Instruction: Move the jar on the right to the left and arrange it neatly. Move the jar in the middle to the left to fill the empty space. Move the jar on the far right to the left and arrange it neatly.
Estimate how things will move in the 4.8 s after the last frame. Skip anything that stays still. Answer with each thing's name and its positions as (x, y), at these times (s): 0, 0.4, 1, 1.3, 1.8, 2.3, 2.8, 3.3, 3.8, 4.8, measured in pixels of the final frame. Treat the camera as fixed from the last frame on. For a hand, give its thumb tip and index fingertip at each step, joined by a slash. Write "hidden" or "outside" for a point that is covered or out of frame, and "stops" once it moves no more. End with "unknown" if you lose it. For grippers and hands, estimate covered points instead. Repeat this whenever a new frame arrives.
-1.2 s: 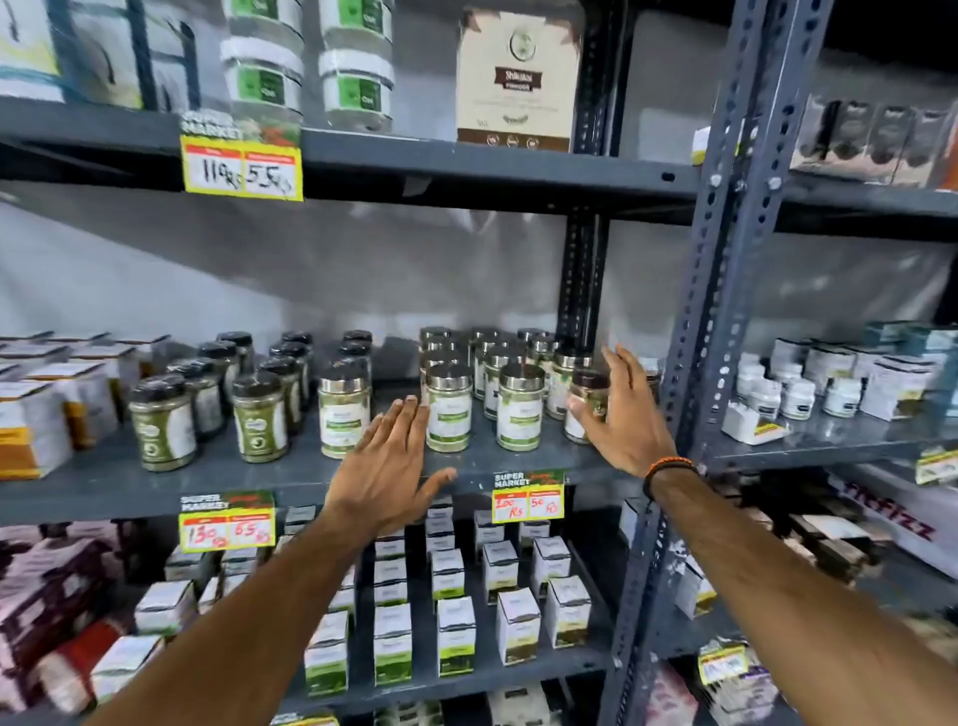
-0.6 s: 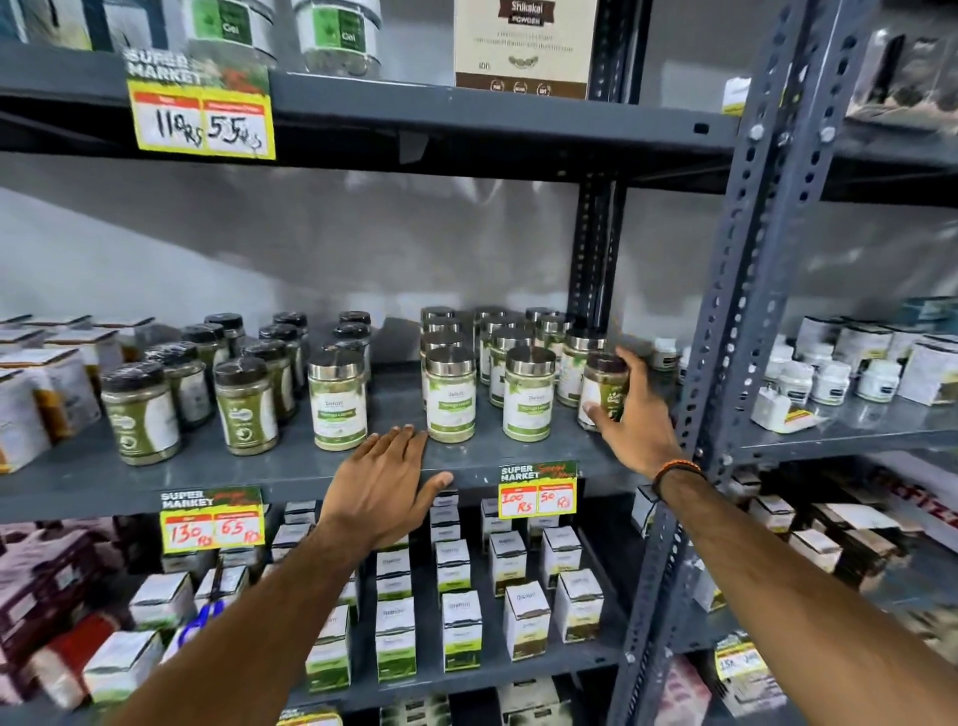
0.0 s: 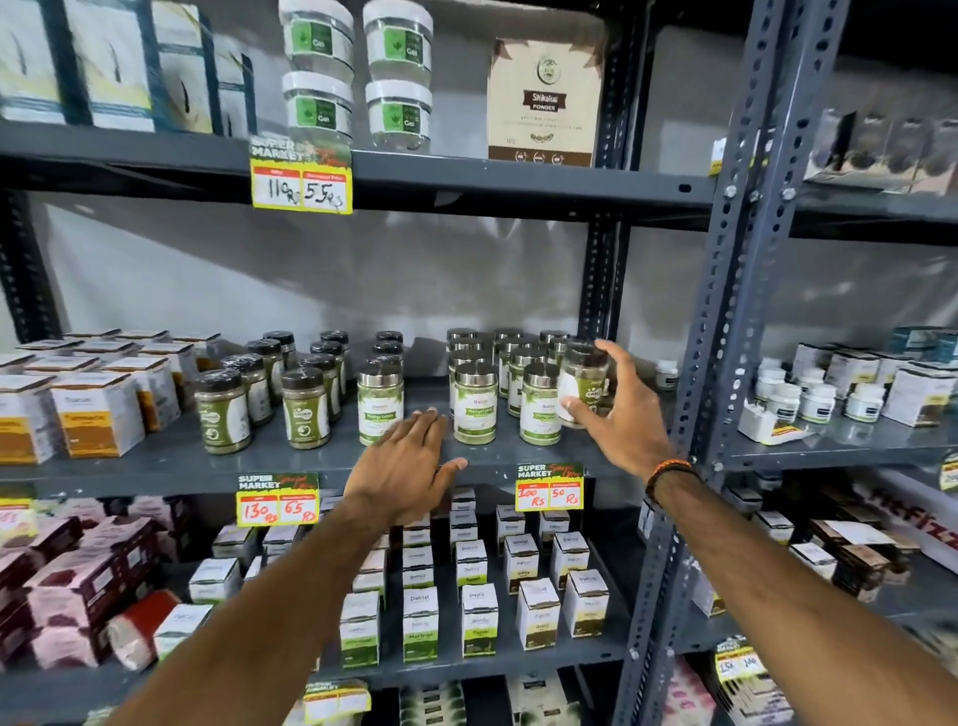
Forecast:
dark-lidded jar with olive green label: (581, 385) (392, 396) (326, 422) stops
silver-lidded jar with white and green label: (380, 404) (380, 404) (380, 404) (380, 404) (380, 404) (392, 401) (521, 357) (628, 400) (606, 409) (609, 402)
left hand: (463, 455)/(442, 413) (292, 427)/(272, 381) (210, 475)/(191, 446) (210, 473)/(190, 448) (210, 475)/(191, 446) (201, 477)/(177, 444) (344, 398)/(307, 345) (470, 446)/(439, 412) (470, 456)/(437, 434) (469, 457)/(437, 437)
right hand: (564, 403)/(598, 342) (375, 417)/(403, 347) (304, 439)/(338, 374) (302, 445)/(346, 373) (361, 409)/(398, 352) (372, 419)/(411, 358) (496, 377)/(546, 310) (612, 420)/(645, 361) (591, 428)/(628, 370) (588, 435)/(609, 421)

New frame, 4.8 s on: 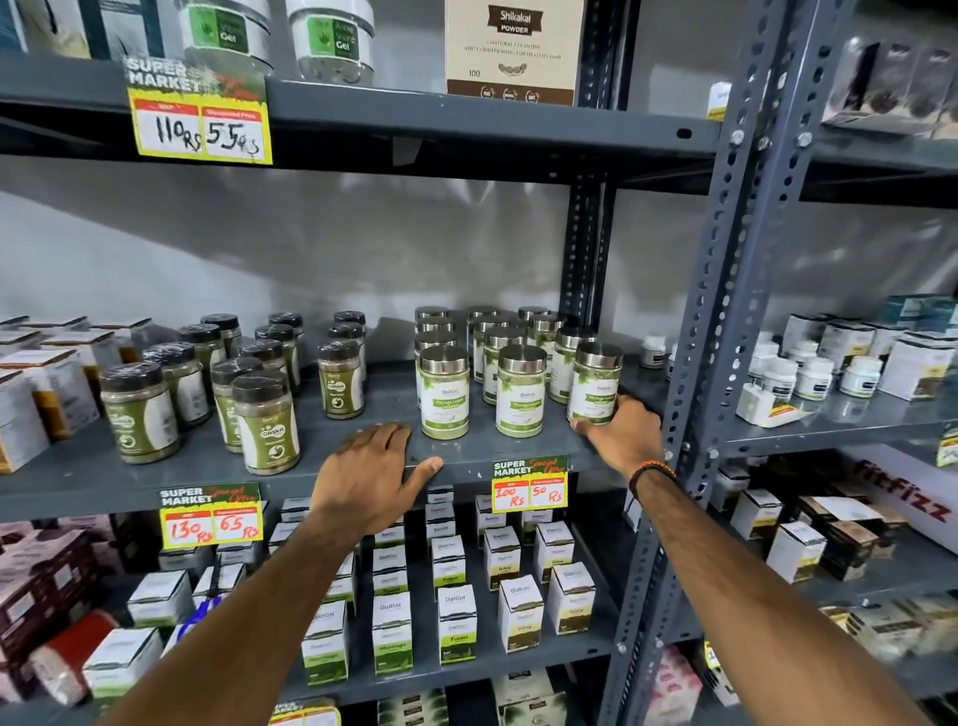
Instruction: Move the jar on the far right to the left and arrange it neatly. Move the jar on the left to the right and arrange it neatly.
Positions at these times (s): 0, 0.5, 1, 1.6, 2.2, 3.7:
dark-lidded jar with olive green label: (265, 424) (265, 424) (265, 424) (265, 424) (307, 408) (331, 397)
left hand: (436, 456)/(402, 432) (441, 466)/(405, 422) (251, 422)/(214, 353) (102, 474)/(70, 435) (115, 486)/(95, 454) (118, 486)/(95, 456)
right hand: (572, 424)/(595, 406) (584, 406)/(632, 390) (355, 426)/(399, 371) (231, 461)/(306, 396) (276, 449)/(315, 431) (297, 446)/(341, 436)

